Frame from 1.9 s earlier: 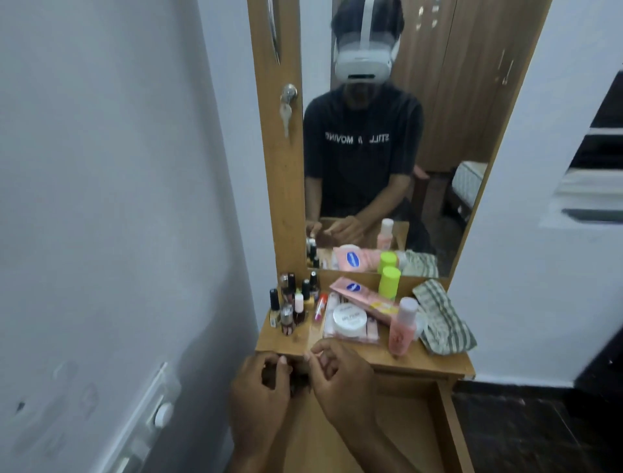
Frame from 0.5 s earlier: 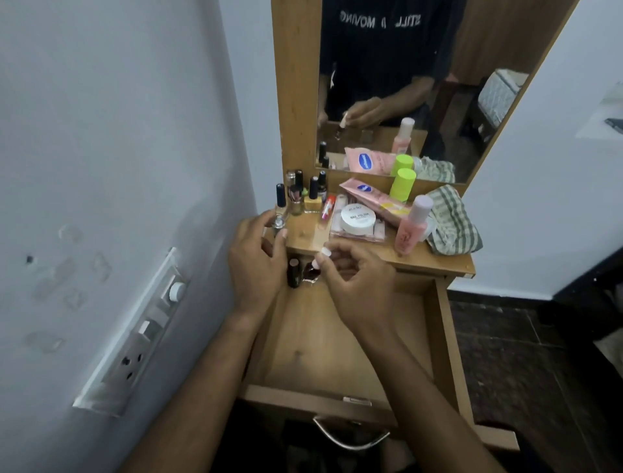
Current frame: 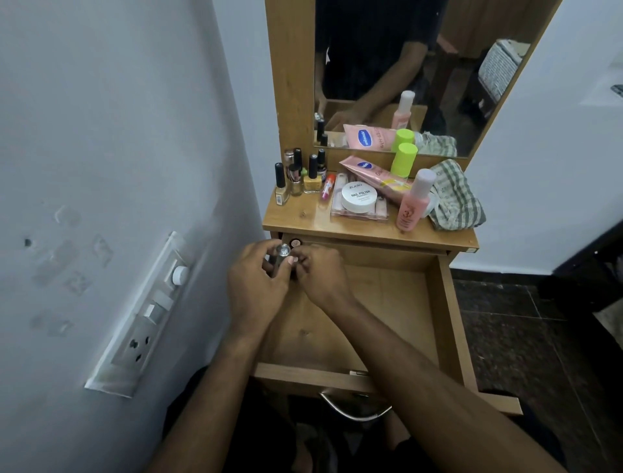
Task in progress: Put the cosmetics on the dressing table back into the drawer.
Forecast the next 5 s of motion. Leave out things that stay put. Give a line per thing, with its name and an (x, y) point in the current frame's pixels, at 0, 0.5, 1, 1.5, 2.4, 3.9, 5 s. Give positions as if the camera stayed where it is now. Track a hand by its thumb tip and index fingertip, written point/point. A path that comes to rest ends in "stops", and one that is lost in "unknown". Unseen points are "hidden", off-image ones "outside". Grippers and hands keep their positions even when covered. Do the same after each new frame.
dark nail polish with white cap: (311, 251) (305, 257) (300, 262) stops
nail polish with silver cap: (281, 256) (291, 264) (292, 276) stops
beige nail polish with black cap: (281, 184) (281, 184) (281, 184) (281, 184) (281, 184) (314, 253) (307, 260)
yellow nail polish with black cap: (312, 176) (312, 176) (312, 176) (312, 176) (313, 172) (348, 222) (324, 260)
left hand: (289, 260)/(281, 243) (299, 269)/(291, 251) (300, 278)/(290, 266) (305, 282)/(292, 271) (281, 193)/(265, 177) (319, 240)/(312, 230) (316, 267)/(313, 255)
right hand: (295, 262)/(290, 259) (304, 267)/(295, 244) (316, 269)/(313, 247) (312, 259)/(316, 248) (317, 165)/(316, 145) (357, 214)/(363, 204) (324, 257)/(326, 245)

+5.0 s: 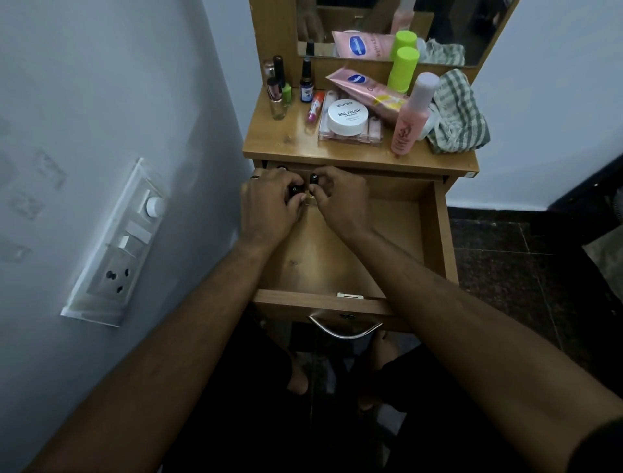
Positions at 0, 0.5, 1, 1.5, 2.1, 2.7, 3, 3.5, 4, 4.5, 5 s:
beige nail polish with black cap: (295, 192) (296, 208) stops
green nail polish with black cap: (283, 83) (283, 83) (283, 83) (283, 83) (282, 76) (326, 137) (324, 197) (309, 205) stops
glittery glass nail polish bottle: (275, 100) (275, 100) (275, 94) (274, 92) (269, 88) (301, 170) (293, 205) (290, 209) (289, 209) (291, 218) (291, 218)
left hand: (303, 197)/(299, 184) (291, 160)/(292, 154) (286, 86)/(269, 69) (289, 91)/(284, 79) (281, 91)/(276, 73) (312, 176)/(305, 155) (308, 218)/(295, 198) (303, 221)/(290, 202) (308, 218)/(290, 206) (263, 107)/(264, 104) (272, 63)/(270, 56)
right hand: (312, 187)/(314, 174) (321, 174)/(329, 172) (324, 164)/(332, 165) (296, 63)/(295, 55) (283, 71)/(273, 64) (334, 112)/(335, 99) (327, 181)/(327, 171) (308, 195)/(310, 184) (308, 182)/(317, 175) (320, 88)/(322, 85) (313, 50)/(314, 48)

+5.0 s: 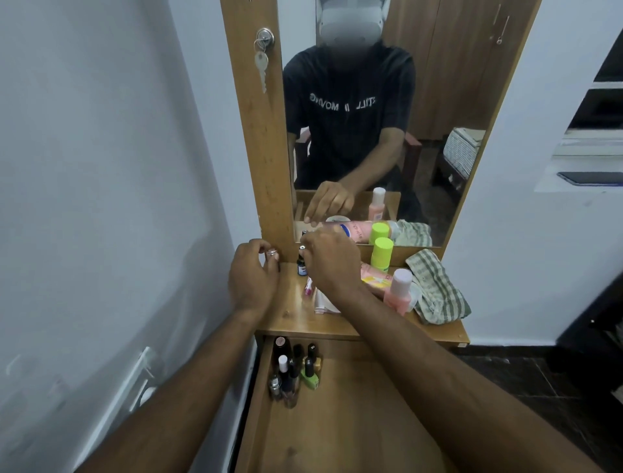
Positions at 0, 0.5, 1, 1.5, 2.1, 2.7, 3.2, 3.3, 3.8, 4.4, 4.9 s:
brown nail polish with copper cap: (272, 257) (272, 257) (266, 260) (268, 354) (277, 418) (274, 420) outside outside outside outside outside
black nail polish with label: (303, 262) (299, 266) (309, 311) (309, 393) (302, 398) stops
round white jar: (337, 297) (337, 297) (337, 297) (337, 297) (337, 297) (337, 297) (333, 297) (334, 297) (327, 308) (314, 396) (320, 387)
left hand: (274, 253)/(272, 248) (275, 256)/(275, 245) (271, 259)/(267, 248) (281, 347)/(273, 332) (282, 414)/(277, 400) (286, 418)/(276, 390) (293, 417)/(282, 393) (289, 414)/(281, 393) (273, 394)/(275, 389) (268, 461)/(294, 456) (291, 459)/(302, 443)
right hand: (306, 246)/(307, 243) (294, 252)/(299, 249) (308, 301)/(309, 289) (305, 387)/(308, 374) (297, 393)/(299, 374) (338, 326)/(356, 302) (322, 307)/(341, 280) (322, 307)/(341, 281) (317, 322)/(333, 297) (309, 425)/(312, 385) (315, 414)/(320, 376)

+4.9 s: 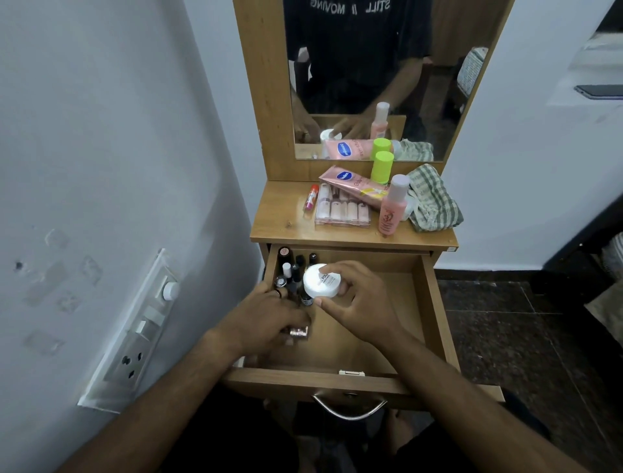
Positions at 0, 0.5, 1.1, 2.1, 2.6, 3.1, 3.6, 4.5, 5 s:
brown nail polish with copper cap: (296, 332) (293, 298) (280, 303) (281, 306) (286, 301) stops
round white jar: (321, 281) (328, 274) (327, 275) (307, 326) (288, 347) stops
red and pink lip balm: (311, 199) (311, 199) (311, 199) (311, 199) (311, 199) (311, 199) (307, 194) (291, 297) (293, 302)
left hand: (297, 337)/(306, 326) (289, 297)/(304, 280) (285, 316)/(285, 297) (287, 316)/(286, 289) (294, 287)/(290, 271) (308, 209)/(301, 191) (297, 201)/(297, 195) (297, 293)/(289, 287) (318, 240)/(316, 237)
right hand: (317, 301)/(321, 272) (323, 294)/(329, 266) (323, 295)/(330, 266) (311, 345)/(302, 303) (289, 356)/(282, 335) (320, 334)/(308, 315) (317, 319)/(309, 307) (298, 306)/(294, 298) (294, 312)/(298, 310)

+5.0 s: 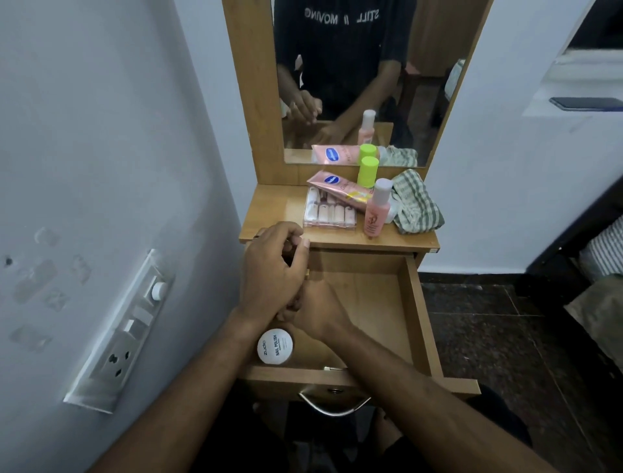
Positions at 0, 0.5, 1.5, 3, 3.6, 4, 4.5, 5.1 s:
pink bottle with pale cap: (378, 208) (378, 208) (386, 314) (391, 329) stops
clear box of artificial nails: (330, 210) (330, 210) (330, 210) (333, 208) (329, 218) (341, 290) stops
left hand: (304, 240)/(302, 237) (301, 214)/(297, 206) (316, 280)/(320, 272) (319, 207)/(317, 223) (305, 219)/(304, 222) (320, 292)/(318, 285) (328, 304)/(333, 292) (332, 307)/(326, 289)
right hand: (281, 311)/(286, 309) (381, 201)/(403, 189) (374, 312)/(379, 281) (341, 212)/(351, 229) (348, 217)/(348, 217) (362, 301)/(360, 287) (353, 310)/(354, 287) (350, 314)/(354, 297)

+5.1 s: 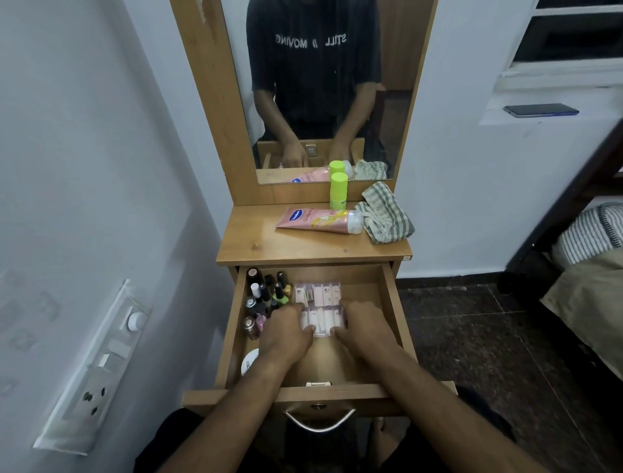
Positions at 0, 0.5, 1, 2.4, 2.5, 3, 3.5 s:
pink Vaseline tube: (319, 220) (319, 220) (311, 217) (312, 333) (311, 322) stops
left hand: (313, 322)/(306, 305) (308, 327)/(310, 307) (307, 326)/(306, 311) (305, 305)/(299, 287) (304, 287)/(294, 267) (346, 188)/(313, 170) (346, 199)/(331, 190)
right hand: (332, 328)/(335, 310) (333, 235)/(338, 209) (343, 230)/(339, 208) (353, 234)/(352, 235) (357, 239)/(356, 238) (351, 287)/(351, 276) (342, 292)/(340, 279)

